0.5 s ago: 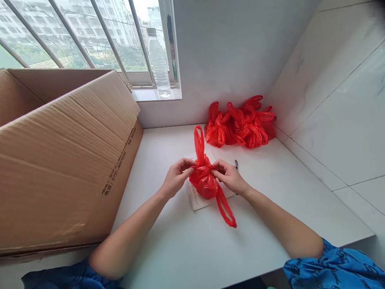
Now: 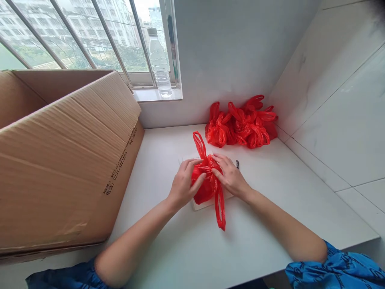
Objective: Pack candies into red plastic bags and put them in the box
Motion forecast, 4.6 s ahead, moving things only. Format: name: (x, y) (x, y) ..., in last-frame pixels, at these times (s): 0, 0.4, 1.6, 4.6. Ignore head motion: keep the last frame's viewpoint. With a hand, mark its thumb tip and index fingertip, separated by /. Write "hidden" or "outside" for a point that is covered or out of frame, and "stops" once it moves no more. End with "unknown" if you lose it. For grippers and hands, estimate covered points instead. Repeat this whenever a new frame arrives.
knotted red plastic bag of candies: (206, 183) (206, 183) (209, 190) hidden
left hand: (204, 175)/(203, 161) (209, 187)/(204, 166) (216, 178)/(207, 164) (123, 262)/(147, 257)
right hand: (214, 169)/(211, 158) (207, 176)/(204, 161) (218, 176)/(213, 168) (203, 129)/(206, 128)

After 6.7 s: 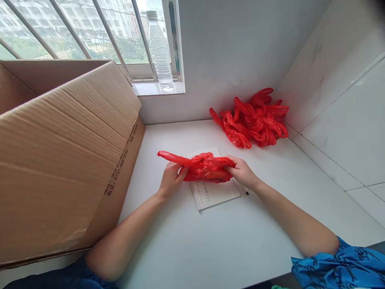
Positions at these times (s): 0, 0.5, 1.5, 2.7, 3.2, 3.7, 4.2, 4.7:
red plastic bag of candies: (206, 169) (205, 171) (206, 172) (206, 171) (207, 180) stops
orange wrapped candy: hidden (212, 171) hidden (208, 175) (206, 177) (206, 181) stops
left hand: (188, 166)/(188, 173) (187, 162)/(182, 176) (198, 171)/(199, 168) (203, 175)/(196, 157) (200, 171)/(206, 174) stops
right hand: (221, 165)/(217, 165) (218, 164)/(213, 163) (218, 165)/(215, 159) (214, 179)/(210, 159) (220, 174)/(209, 162) (220, 167)/(213, 160) stops

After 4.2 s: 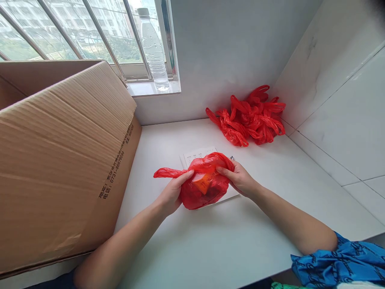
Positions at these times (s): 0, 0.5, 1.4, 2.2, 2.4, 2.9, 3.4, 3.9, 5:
red plastic bag of candies: (205, 181) (205, 182) (205, 182) (205, 182) (205, 182) (206, 182) (206, 182) (204, 180) (196, 173)
orange wrapped candy: (204, 183) (205, 182) (206, 181) (205, 181) (205, 181) (206, 181) (206, 181) (197, 179) (187, 171)
left hand: (194, 170)/(203, 173) (196, 170)/(203, 174) (196, 171)/(204, 174) (196, 171)/(204, 173) (196, 171)/(204, 174) (197, 171)/(204, 175) (196, 171)/(204, 174) (191, 168)/(197, 171) (181, 163)/(191, 165)
right hand: (217, 167)/(210, 161) (216, 166)/(209, 161) (216, 165)/(209, 161) (217, 165)/(210, 162) (217, 164)/(210, 162) (217, 165)/(210, 161) (217, 164)/(209, 160) (228, 155)/(214, 157) (207, 181)/(199, 176)

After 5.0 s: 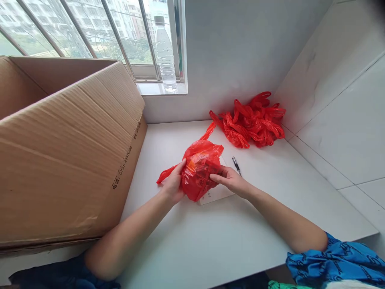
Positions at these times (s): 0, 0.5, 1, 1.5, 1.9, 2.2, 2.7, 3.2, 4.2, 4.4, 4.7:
red plastic bag of candies: (201, 169) (205, 167) (206, 164) (191, 162) (207, 161) (210, 166) (213, 169) (218, 173) (211, 171) (212, 172) (217, 165)
orange wrapped candy: (192, 166) (196, 162) (200, 158) hidden hidden hidden hidden hidden hidden hidden hidden
left hand: (187, 159)/(196, 162) (204, 169)/(206, 164) (206, 172)/(205, 162) (197, 163)/(193, 155) (195, 166)/(195, 161) (198, 168)/(199, 165) (208, 161)/(209, 161) (206, 160)/(201, 169) (189, 155)/(195, 144) (200, 157)/(205, 153) (174, 146)/(177, 146)
right hand: (212, 176)/(203, 171) (216, 166)/(210, 167) (216, 168)/(210, 165) (215, 168)/(211, 158) (214, 171)/(210, 157) (221, 169)/(214, 164) (225, 159)/(223, 157) (232, 160)/(226, 162) (237, 149)/(238, 148) (229, 150)/(230, 149) (254, 138)/(254, 135)

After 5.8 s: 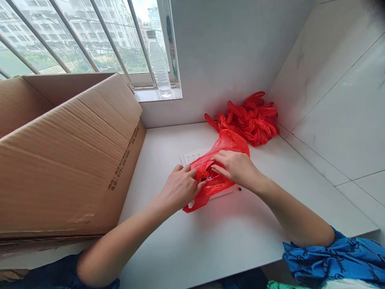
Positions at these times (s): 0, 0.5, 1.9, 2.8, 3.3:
small red and black wrapped candy: hidden (212, 177) (201, 170) stops
left hand: (206, 183)/(191, 194) (201, 194)/(197, 169) (196, 165)/(190, 175) (198, 167)/(198, 166) (197, 168)/(196, 159)
right hand: (214, 167)/(215, 167) (217, 183)/(213, 175) (204, 167)/(203, 175) (205, 173)/(205, 168) (205, 173)/(203, 172)

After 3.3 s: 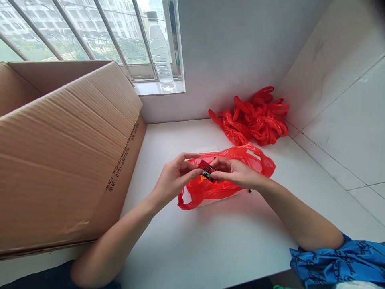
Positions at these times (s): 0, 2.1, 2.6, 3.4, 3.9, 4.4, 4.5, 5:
small red and black wrapped candy: (208, 171) (213, 181) stops
dark red candy packet with white round label: hidden (214, 169) (213, 171) (210, 174) (207, 175) (211, 186) (213, 184) (214, 176)
orange wrapped candy: hidden (204, 174) (201, 170) (201, 168) (201, 169) (201, 169) (201, 169) (203, 166)
left hand: (203, 170)/(201, 159) (204, 183)/(211, 170) (200, 180)/(205, 166) (210, 179)/(210, 164) (206, 175)/(206, 161) (209, 182)/(212, 163) (210, 182)/(212, 163) (209, 179)/(209, 161)

